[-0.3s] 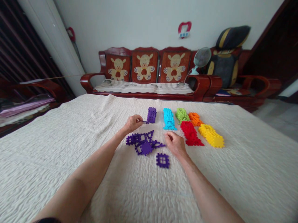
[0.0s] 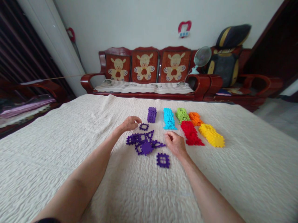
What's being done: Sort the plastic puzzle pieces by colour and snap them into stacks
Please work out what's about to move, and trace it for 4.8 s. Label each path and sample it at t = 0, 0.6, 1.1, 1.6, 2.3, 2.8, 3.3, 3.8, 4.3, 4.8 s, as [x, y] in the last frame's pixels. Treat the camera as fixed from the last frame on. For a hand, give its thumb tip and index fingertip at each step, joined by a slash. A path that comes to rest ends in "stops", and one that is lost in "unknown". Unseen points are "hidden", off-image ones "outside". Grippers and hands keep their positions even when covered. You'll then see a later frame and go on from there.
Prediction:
purple square frame piece: [144, 127] [145, 125] [151, 121] stops
purple square lattice piece: [137, 137] [137, 137] [137, 137] [137, 137] [137, 137] [137, 134] [142, 128] stops
left hand: [136, 125]/[141, 124] [143, 122]/[143, 122] [147, 119]/[148, 119] [147, 120]/[148, 120] [142, 129]/[142, 128] [136, 133]/[135, 133] [142, 126]/[140, 126] [133, 125]/[139, 126] [138, 127]/[138, 128] [141, 128]/[140, 128]

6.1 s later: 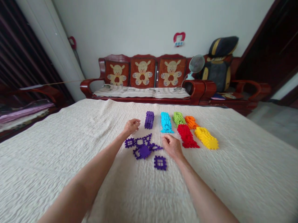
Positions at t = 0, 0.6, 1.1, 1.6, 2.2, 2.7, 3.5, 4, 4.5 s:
purple square window piece: [130, 143] [130, 142] [129, 142] [128, 132] [129, 139] [129, 139] [147, 126] stops
left hand: [139, 124]/[140, 123] [127, 142]/[130, 143] [126, 141]/[127, 140] [125, 134]/[125, 133] [126, 138]/[126, 135] [126, 139]/[126, 137] [144, 125]/[145, 124] [144, 124]/[143, 121] [138, 136]/[139, 137]
right hand: [164, 139]/[161, 139] [172, 153]/[168, 151] [172, 149]/[169, 146] [169, 149]/[166, 145] stops

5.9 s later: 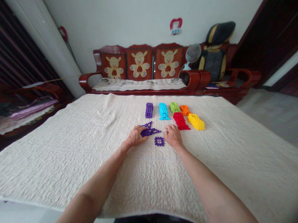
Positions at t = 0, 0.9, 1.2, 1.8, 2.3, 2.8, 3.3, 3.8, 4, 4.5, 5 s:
solid purple square piece: [145, 133] [132, 126] [132, 126] [148, 115] [149, 115] [149, 116] [149, 116] [149, 116] [149, 116] hidden hidden
purple square frame piece: [142, 128] [142, 128] [142, 128] [142, 128] [142, 128] [143, 128] [142, 126] [144, 117] [145, 118] [148, 117] [148, 117]
left hand: [146, 137]/[147, 129] [133, 127]/[131, 120] [133, 127]/[131, 126] [145, 115]/[146, 114] [145, 114]/[146, 112] [141, 125]/[142, 125] [140, 125]/[141, 124] [142, 117]/[143, 117] [142, 117]/[142, 117] [147, 117]/[146, 119] [146, 116]/[145, 118]

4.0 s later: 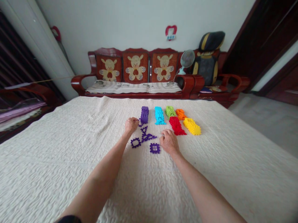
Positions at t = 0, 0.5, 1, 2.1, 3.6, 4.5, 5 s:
purple square window piece: [155, 148] [155, 148] [155, 148] [155, 148] [149, 132] [141, 124] [144, 122]
purple triangle piece: [144, 138] [144, 138] [144, 138] [137, 132] hidden [142, 142] [142, 142]
left hand: [138, 122]/[137, 121] [142, 122]/[141, 123] [141, 120]/[141, 122] [139, 133]/[142, 131] [145, 132]/[147, 131] [138, 124]/[140, 125] [140, 121]/[143, 118]
right hand: [164, 136]/[161, 134] [164, 136]/[161, 134] [164, 136]/[161, 134] [163, 136]/[161, 134] [151, 140]/[150, 129] [154, 138]/[151, 137] [154, 137]/[151, 137]

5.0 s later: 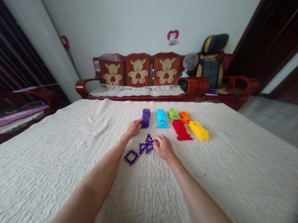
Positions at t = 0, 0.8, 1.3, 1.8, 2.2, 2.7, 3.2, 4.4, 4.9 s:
purple square frame piece: [131, 157] [131, 157] [131, 157] [131, 157] [131, 157] [125, 158] [132, 134] [134, 130] [132, 133]
left hand: [140, 124]/[143, 121] [146, 129]/[142, 120] [147, 128]/[143, 119] [143, 124]/[141, 119] [132, 147]/[134, 147] [129, 150]/[132, 151] [131, 133]/[132, 130] [131, 128]/[134, 127] [130, 132]/[130, 133]

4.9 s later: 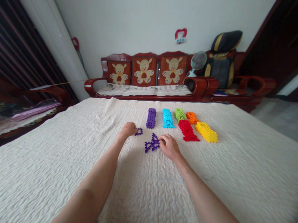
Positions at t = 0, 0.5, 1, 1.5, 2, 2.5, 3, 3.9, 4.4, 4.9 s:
purple square frame piece: [138, 131] [151, 126] stops
purple triangle piece: [154, 138] [154, 138] [154, 138] [155, 139] [158, 144] [159, 142] [157, 136] [151, 128] stops
purple triangle piece: [155, 146] [155, 146] [155, 146] [155, 146] [155, 154] stops
left hand: [136, 131]/[136, 132] [147, 124]/[147, 123] [146, 123]/[146, 121] [149, 138]/[151, 136] [149, 138]/[155, 138] [154, 140]/[158, 142] [152, 136]/[156, 136] [145, 130]/[148, 127] [145, 129]/[147, 127] [146, 136]/[148, 136]

